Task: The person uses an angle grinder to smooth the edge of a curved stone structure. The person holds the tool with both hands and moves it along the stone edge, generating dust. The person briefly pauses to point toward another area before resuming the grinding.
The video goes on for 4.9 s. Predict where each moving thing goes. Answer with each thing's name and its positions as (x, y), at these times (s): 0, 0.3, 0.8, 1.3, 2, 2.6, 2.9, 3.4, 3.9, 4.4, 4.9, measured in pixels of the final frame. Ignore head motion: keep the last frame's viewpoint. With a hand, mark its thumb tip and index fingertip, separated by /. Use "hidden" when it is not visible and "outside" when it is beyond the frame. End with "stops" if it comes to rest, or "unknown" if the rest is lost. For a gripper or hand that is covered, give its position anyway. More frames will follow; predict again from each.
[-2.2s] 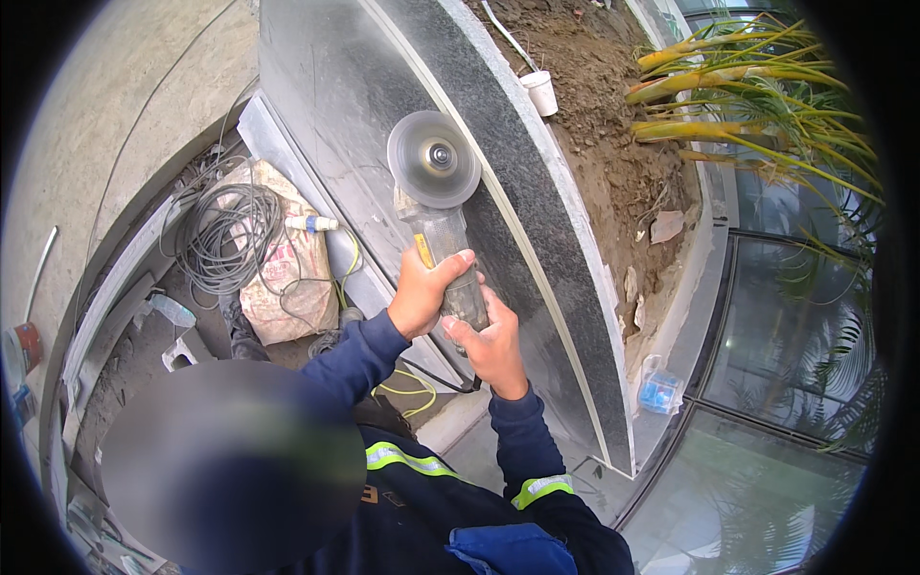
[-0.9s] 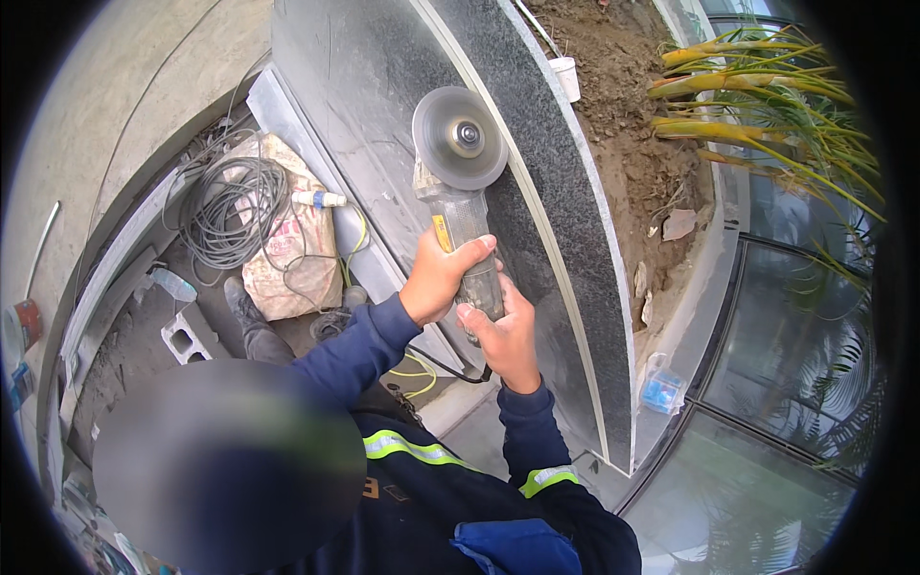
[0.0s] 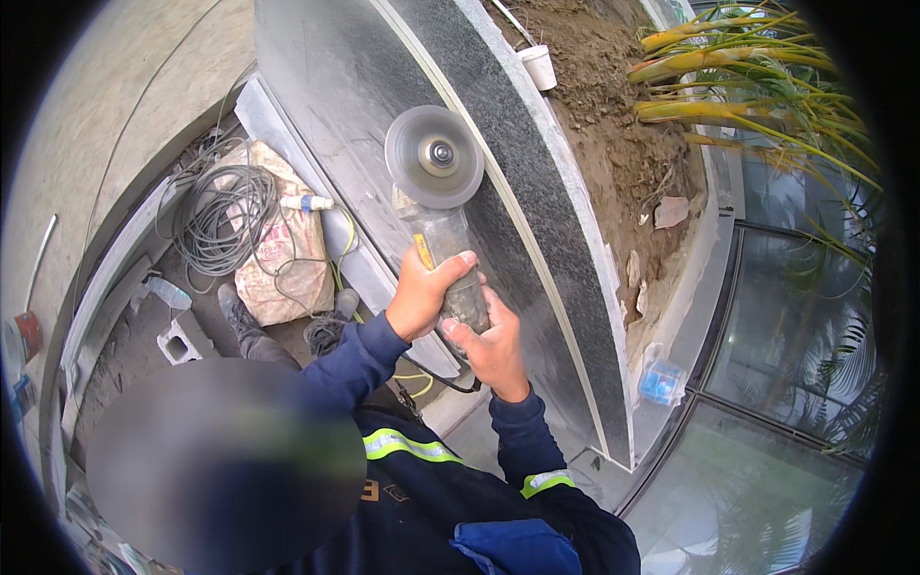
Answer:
angle grinder: (438, 220) (438, 220) (433, 198) (438, 199) (446, 227) (441, 228) (437, 205) (441, 199) (452, 231) (452, 232) (454, 241)
left hand: (468, 255)/(467, 249) (466, 256)/(466, 250) (463, 233)/(461, 227) (465, 234)/(464, 228) (471, 263)/(471, 257) (470, 262)/(469, 256) (465, 239)/(464, 232) (472, 233)/(467, 228) (482, 261)/(476, 256) (477, 261)/(475, 262) (481, 271)/(476, 267)
right hand: (446, 324)/(457, 283) (444, 324)/(458, 279) (441, 303)/(451, 264) (442, 303)/(453, 267) (449, 326)/(460, 289) (445, 326)/(458, 288) (442, 305)/(450, 278) (445, 299)/(450, 279) (454, 327)/(460, 302) (452, 328)/(458, 307) (452, 336)/(460, 309)

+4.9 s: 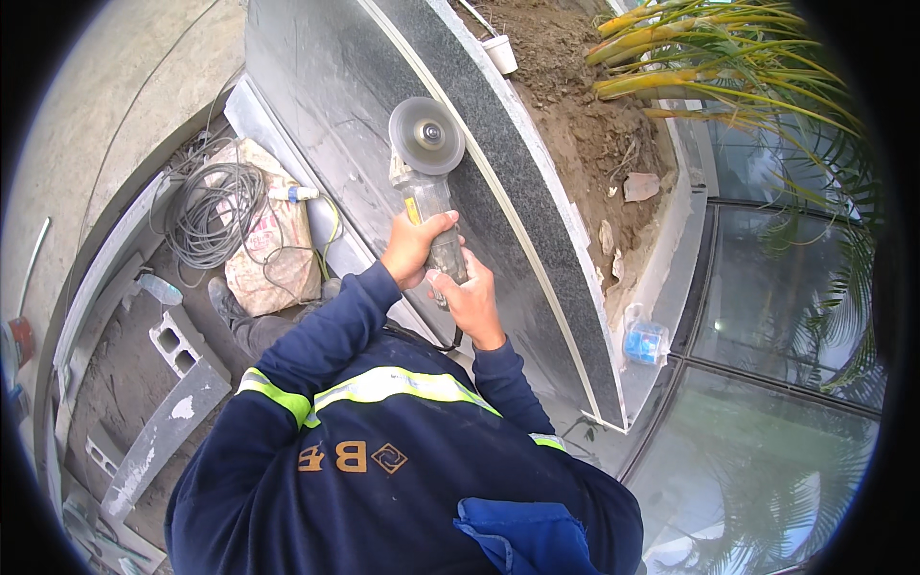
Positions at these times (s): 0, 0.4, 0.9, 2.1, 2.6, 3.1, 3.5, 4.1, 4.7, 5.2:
angle grinder: (428, 190) (425, 183) (419, 170) (423, 187) (407, 151) (397, 130) (386, 108) (411, 154) (421, 178) (417, 167)
left hand: (453, 214)/(449, 214) (448, 209)/(444, 209) (442, 193)/(440, 197) (445, 213)/(444, 216) (431, 174)/(428, 177) (419, 152)/(418, 157) (409, 126)/(407, 135) (433, 173)/(432, 179) (447, 203)/(441, 205) unknown
right hand: (430, 274)/(436, 253) (425, 267)/(430, 249) (421, 253)/(426, 235) (425, 273)/(431, 250) (410, 235)/(416, 221) (400, 214)/(408, 199) (390, 190)/(396, 179) (415, 234)/(420, 223) (424, 261)/(429, 246) (418, 249)/(423, 231)

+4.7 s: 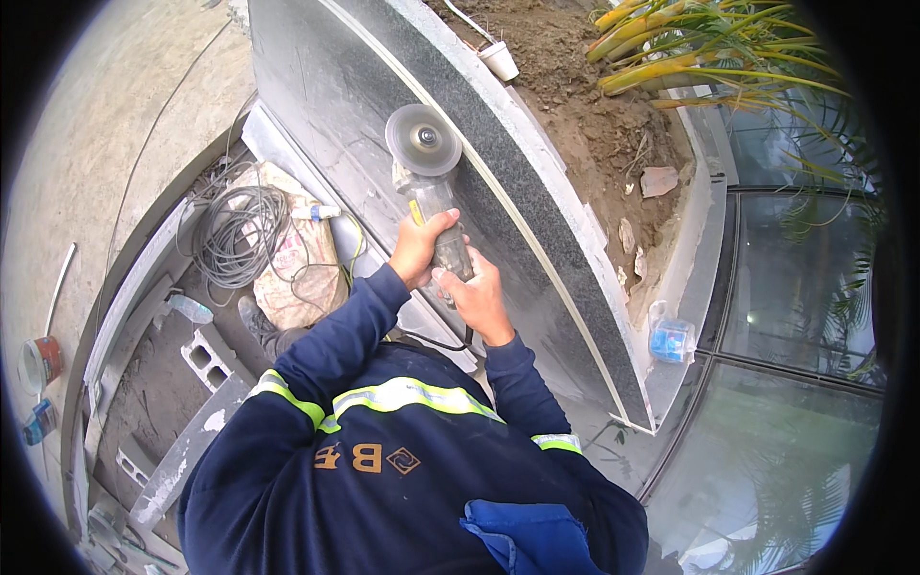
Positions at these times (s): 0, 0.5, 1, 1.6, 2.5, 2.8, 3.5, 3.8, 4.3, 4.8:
angle grinder: (428, 191) (424, 181) (417, 168) (433, 194) (440, 213) (433, 194) (428, 181) (430, 187) (443, 221) (446, 224)
right hand: (436, 271)/(442, 257) (431, 261)/(435, 243) (426, 246)/(432, 233) (441, 272)/(445, 257) (446, 290)/(452, 271) (440, 276)/(445, 257) (434, 258)/(440, 246) (435, 265)/(441, 251) (448, 301)/(454, 277) (451, 304)/(458, 280)

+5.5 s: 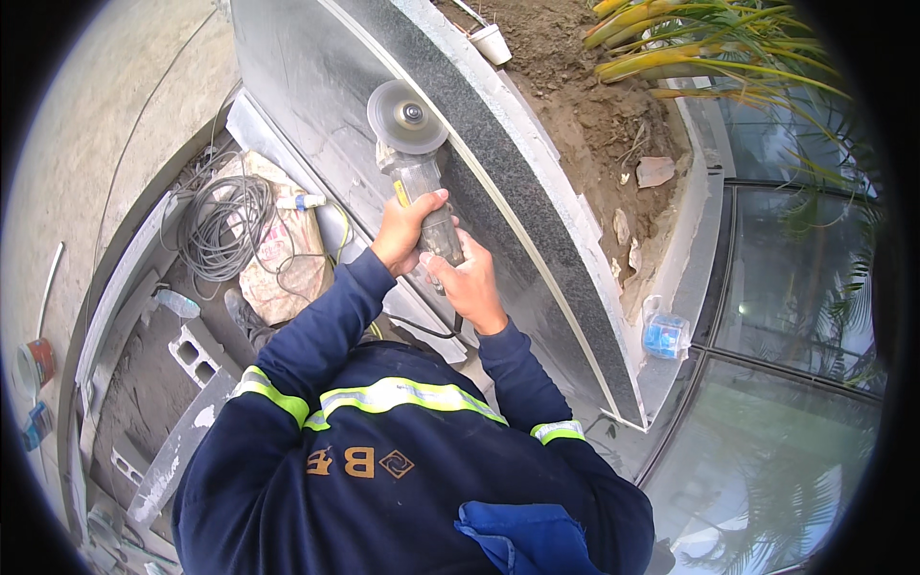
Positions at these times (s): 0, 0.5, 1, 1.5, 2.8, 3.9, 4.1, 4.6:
angle grinder: (415, 171) (433, 216) (440, 235) (437, 209) (452, 236) (435, 203) (427, 186) (447, 213)
left hand: (441, 195)/(441, 198) (460, 237)/(457, 237) (466, 256)/(463, 252) (464, 233)/(459, 227) (480, 262)/(471, 254) (464, 226)/(459, 226) (454, 208)/(452, 211) (474, 235)/(468, 236)
right hand: (424, 260)/(430, 237) (443, 299)/(451, 268) (447, 315)/(457, 283) (445, 291)/(451, 266) (459, 317)/(466, 292) (447, 285)/(450, 269) (440, 270)/(443, 254) (456, 296)/(459, 277)

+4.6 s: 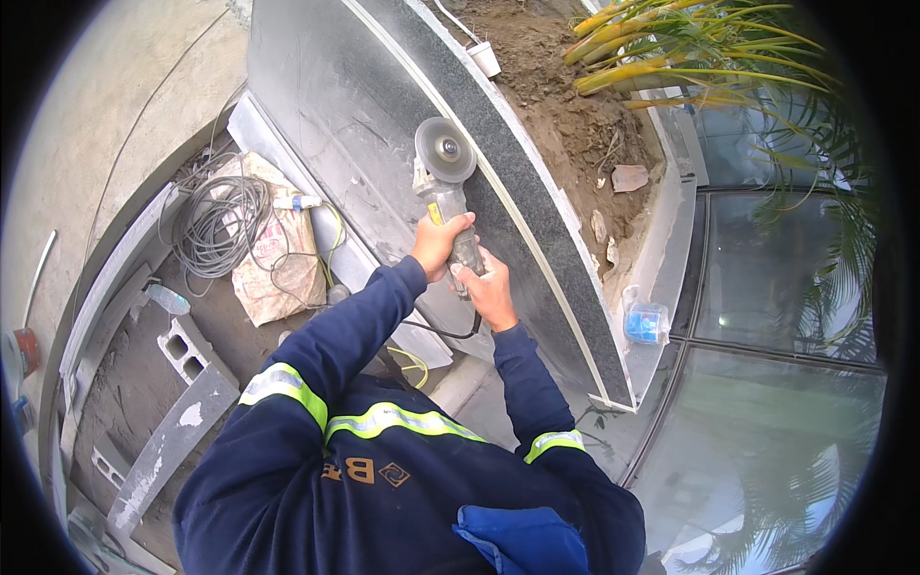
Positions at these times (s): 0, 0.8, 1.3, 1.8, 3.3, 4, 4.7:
angle grinder: (447, 196) (438, 195) (433, 180) (438, 188) (442, 187) (443, 188) (457, 220)
left hand: (470, 215)/(465, 218) (460, 211)/(455, 215) (456, 199)/(450, 201) (462, 207)/(452, 206) (468, 205)/(455, 202) (468, 205)/(456, 203) (479, 234)/(470, 232)
right hand: (455, 268)/(456, 254) (446, 265)/(451, 248) (440, 255)/(446, 238) (445, 263)/(449, 246) (451, 262)/(453, 248) (452, 262)/(455, 249) (468, 292)/(469, 277)

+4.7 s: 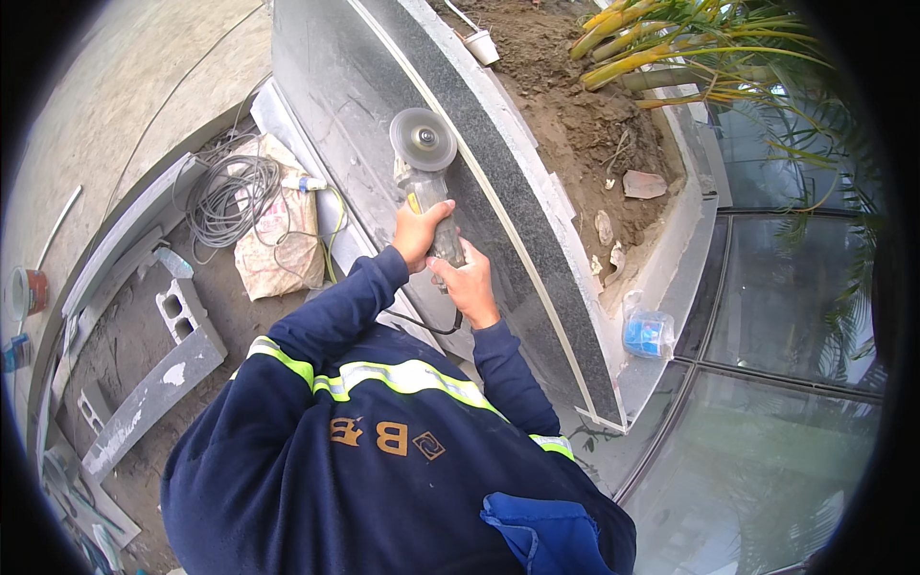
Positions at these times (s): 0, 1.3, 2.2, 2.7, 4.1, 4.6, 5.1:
angle grinder: (425, 185) (423, 168) (432, 194) (427, 180) (425, 187) (433, 203) (438, 213)
left hand: (449, 203)/(442, 202) (446, 186)/(438, 184) (456, 213)/(446, 209) (450, 199)/(442, 198) (449, 207)/(442, 207) (456, 224)/(449, 222) (462, 234)/(452, 229)
right hand: (429, 260)/(435, 247) (425, 240)/(430, 226) (435, 269)/(442, 249) (429, 251)/(436, 235) (426, 262)/(432, 245) (435, 277)/(441, 260) (441, 286)/(448, 265)

